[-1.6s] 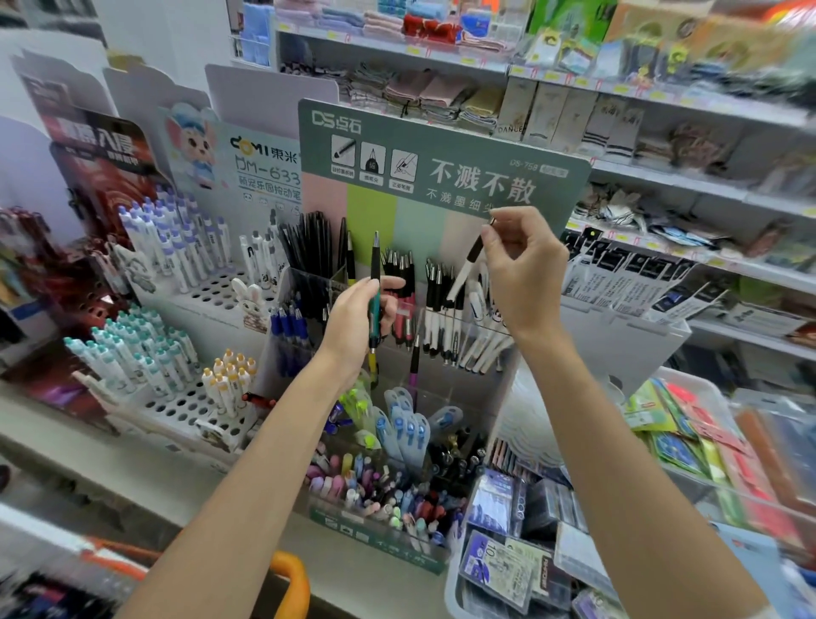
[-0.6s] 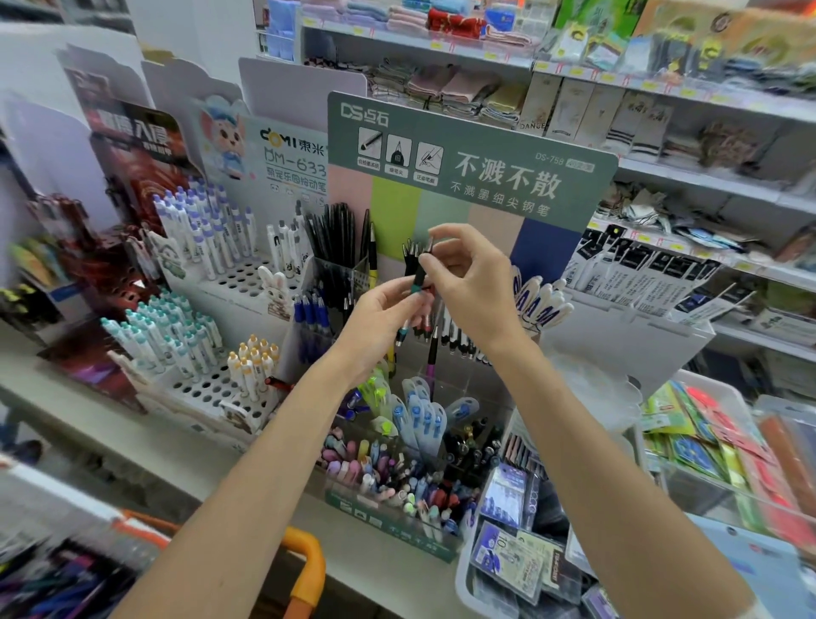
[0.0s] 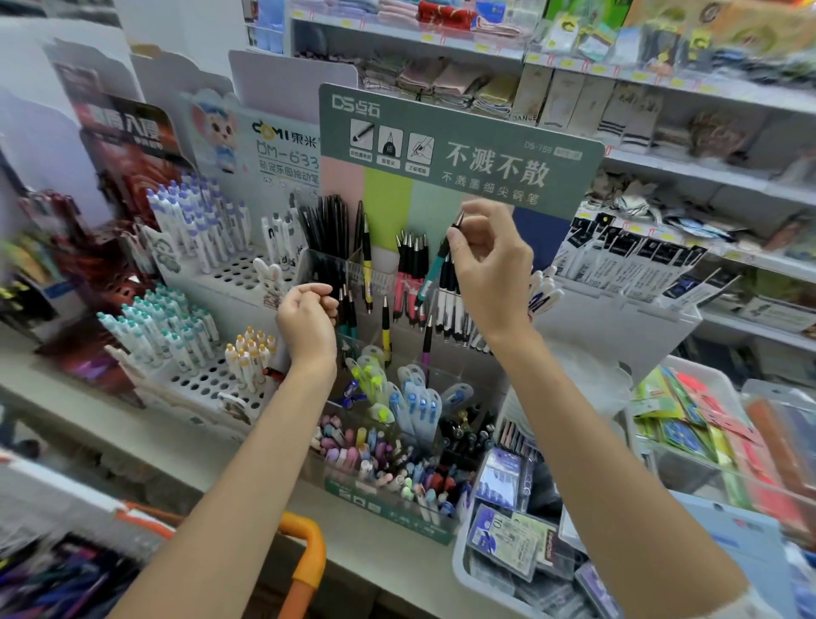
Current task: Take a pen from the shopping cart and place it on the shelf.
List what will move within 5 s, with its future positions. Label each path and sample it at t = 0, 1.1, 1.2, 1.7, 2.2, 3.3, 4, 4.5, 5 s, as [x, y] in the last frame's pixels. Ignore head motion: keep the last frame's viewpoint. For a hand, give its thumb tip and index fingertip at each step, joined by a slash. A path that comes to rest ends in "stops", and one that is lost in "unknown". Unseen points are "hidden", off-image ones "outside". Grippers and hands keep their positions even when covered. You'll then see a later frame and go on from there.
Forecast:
teal pen with black grip: [437, 264] [345, 322] [345, 322] hidden hidden hidden hidden hidden hidden
left hand: [310, 307]/[328, 293] [153, 385]/[172, 366] [85, 434]/[107, 410] outside outside outside outside outside outside
right hand: [454, 232]/[461, 213] [229, 346]/[213, 333] [185, 383]/[166, 374] [94, 529]/[63, 495] [108, 531]/[69, 492] [108, 531]/[72, 492] [98, 534]/[61, 497] [12, 533]/[12, 526] outside

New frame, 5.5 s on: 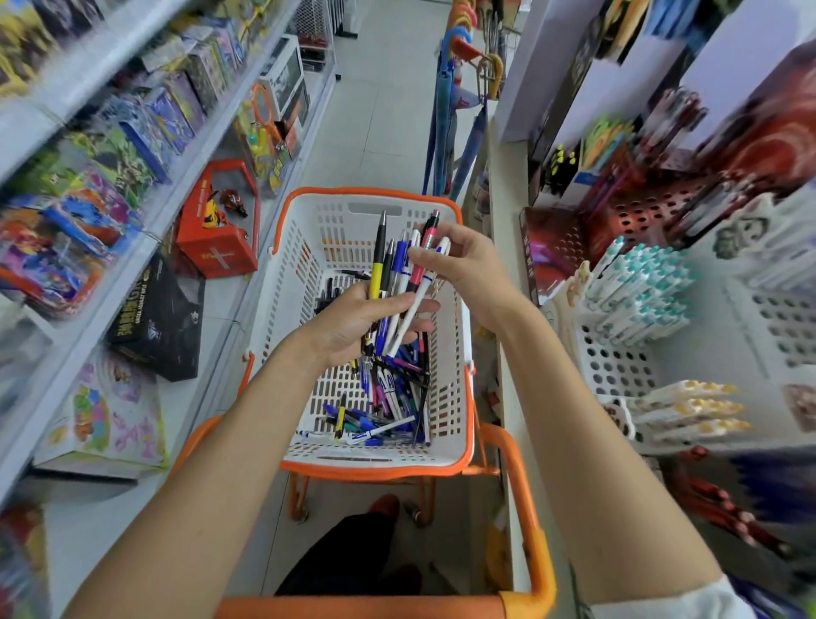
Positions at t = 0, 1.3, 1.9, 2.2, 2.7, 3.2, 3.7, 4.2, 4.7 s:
bunch of assorted pens: [395, 283] [463, 242] outside outside outside outside outside outside outside
red pen with black grip: [422, 255] [482, 274] outside hidden outside outside hidden hidden hidden
white pen with blue clip: [418, 296] [485, 232] outside outside outside outside hidden hidden outside
white pen with blue clip: [403, 283] [473, 239] outside outside outside outside outside outside outside
clear pen with blue grip: [393, 283] [463, 249] outside outside outside outside outside outside hidden
yellow pen with black grip: [376, 274] [445, 236] outside outside outside outside outside outside outside
left hand: [415, 300]/[429, 292] [487, 257]/[496, 263] outside outside outside outside outside outside outside
right hand: [413, 255]/[414, 245] [541, 234]/[522, 213] outside unknown

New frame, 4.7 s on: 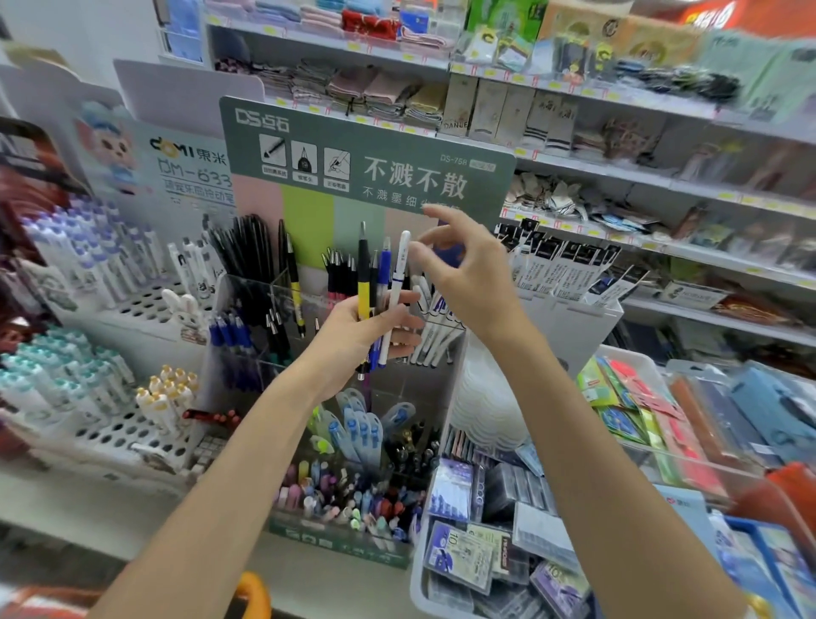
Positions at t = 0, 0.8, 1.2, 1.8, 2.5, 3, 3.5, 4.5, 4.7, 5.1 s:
bunch of assorted pens: [380, 296] [338, 294] [341, 295] [308, 296] [134, 301] [182, 316] [248, 308] hidden hidden hidden
white pen with blue clip: [395, 294] [449, 265] [437, 315] hidden hidden hidden hidden hidden hidden hidden
clear pen with blue grip: [380, 300] [351, 295] [357, 297] [319, 294] [222, 322] [238, 345] hidden hidden hidden hidden
white pen with black grip: [370, 309] [342, 308] [347, 310] [310, 308] [239, 317] [189, 323] [255, 295] [400, 284] [399, 310] [399, 310]
yellow pen with black grip: [363, 294] [327, 293] [327, 293] [296, 290] [132, 302] [174, 313] [246, 302] [312, 272] [315, 277] [331, 278]
left hand: [403, 305]/[416, 297] [363, 288]/[385, 289] [362, 290]/[391, 290] [332, 286]/[356, 291] [147, 290]/[178, 314] [194, 309]/[230, 309] [262, 301]/[297, 307] [329, 287]/[333, 301] [331, 299]/[335, 309] [342, 298]/[348, 309]
right hand: [412, 247]/[419, 213] [465, 224]/[465, 208] [437, 268]/[436, 275] [332, 248]/[330, 228] [230, 280]/[230, 275] [252, 272]/[240, 265] [264, 267]/[258, 253] [410, 243]/[407, 231] [403, 267]/[398, 265] [344, 235]/[342, 206]

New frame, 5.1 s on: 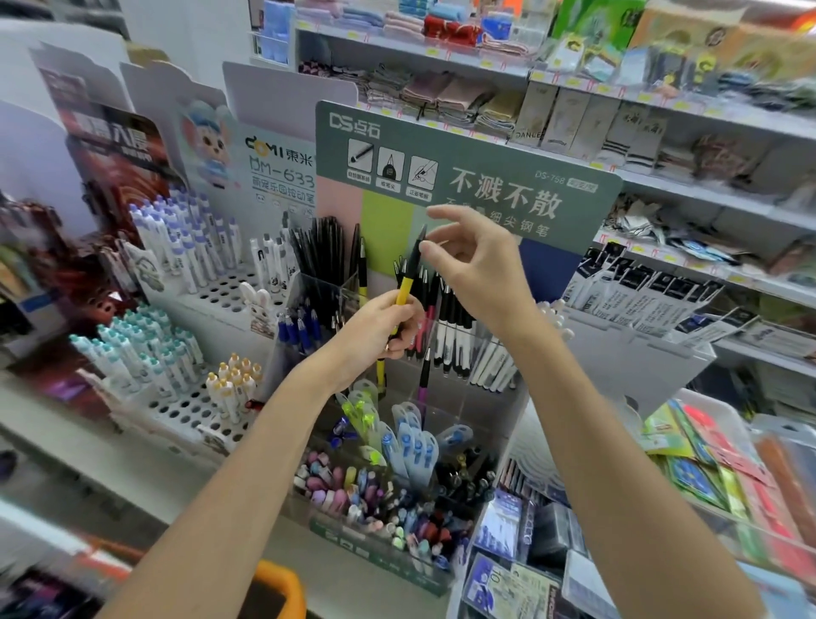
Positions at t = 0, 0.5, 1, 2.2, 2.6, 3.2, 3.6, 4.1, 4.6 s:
yellow pen with black grip: [405, 288] [393, 297] [374, 372] hidden hidden hidden hidden hidden hidden
left hand: [412, 309]/[418, 322] [306, 305]/[328, 306] [299, 317]/[319, 320] outside outside outside outside outside outside
right hand: [425, 246]/[426, 216] [400, 259]/[406, 245] [373, 332]/[379, 334] [93, 573]/[43, 532] [89, 580]/[44, 534] stops

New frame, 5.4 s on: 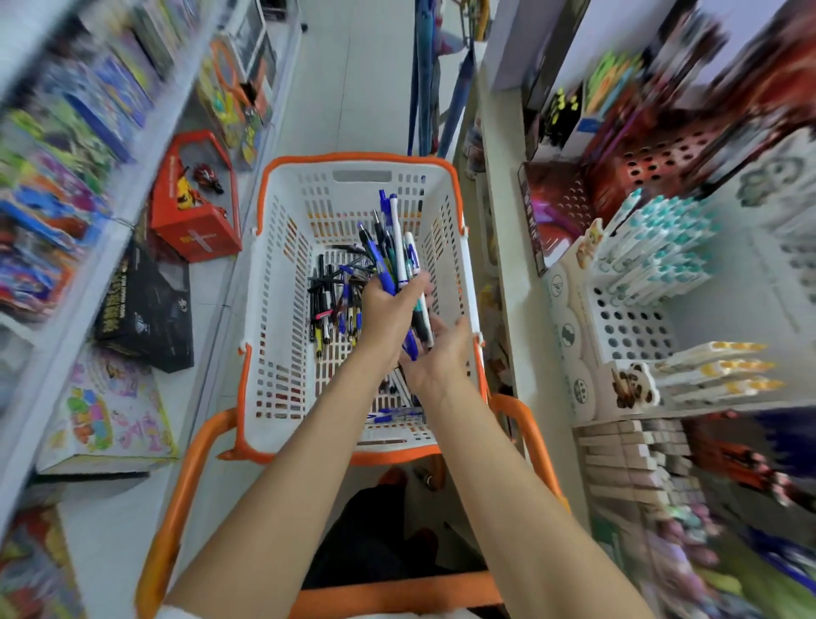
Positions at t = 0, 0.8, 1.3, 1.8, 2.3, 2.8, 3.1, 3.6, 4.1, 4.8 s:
bunch of assorted pens: [396, 274] [388, 288] [400, 277] [385, 285] [351, 259] [362, 252] [386, 271] [358, 256] [371, 251] [377, 259]
pair of teal pens with black grips: hidden [395, 282] [409, 270] [420, 297] [387, 241] [395, 260] [418, 291] [388, 251] hidden hidden
clear pen with blue grip: [386, 230] [408, 248] [426, 243] [393, 246] [340, 230] [357, 217] [402, 236] [410, 229] [394, 251] [403, 257]
white pen with blue clip: [398, 249] [375, 269] [390, 257] [376, 274] [341, 246] [346, 236] [373, 251] [334, 239] [355, 231] [439, 179]
left hand: [426, 279]/[419, 278] [416, 310]/[423, 291] [425, 302]/[428, 296] [411, 303]/[416, 297] [390, 254]/[394, 251] [402, 262]/[399, 254] [419, 296]/[428, 286] [393, 250]/[396, 252] [399, 254]/[406, 257] [408, 257]/[414, 256]
right hand: [456, 316]/[421, 312] [419, 272]/[413, 253] [439, 228]/[434, 189] [428, 260]/[421, 249] [415, 261]/[413, 256] [427, 211]/[427, 197] [399, 211]/[402, 226] [428, 231]/[430, 215] [423, 228]/[420, 212] [469, 192]/[466, 169]

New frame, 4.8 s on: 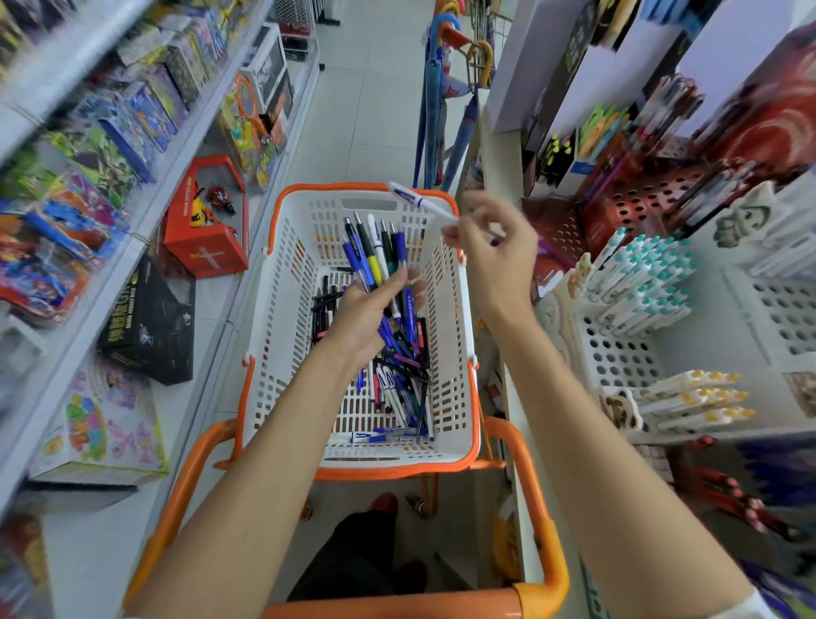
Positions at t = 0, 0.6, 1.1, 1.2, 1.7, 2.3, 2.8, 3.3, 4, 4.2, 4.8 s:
bunch of assorted pens: [380, 281] [371, 282] [402, 285] [410, 297] [392, 291] [459, 254] [674, 325] outside outside outside outside
white pen with blue clip: [440, 212] [402, 267] [419, 315] [427, 323] [416, 296] hidden hidden hidden hidden hidden hidden
blue pen with black grip: hidden hidden [395, 257] [405, 269] [437, 222] [491, 259] [717, 330] outside outside outside outside
left hand: [409, 280]/[415, 280] [399, 266]/[402, 264] [432, 302]/[432, 287] [436, 318]/[445, 301] [416, 292]/[409, 284] [489, 257]/[491, 247] [693, 364]/[692, 345] outside outside outside outside
right hand: [466, 224]/[464, 204] [419, 288]/[413, 267] [411, 213]/[408, 191] [396, 235]/[396, 235] [460, 199]/[469, 218] [553, 277]/[525, 276] outside outside unknown

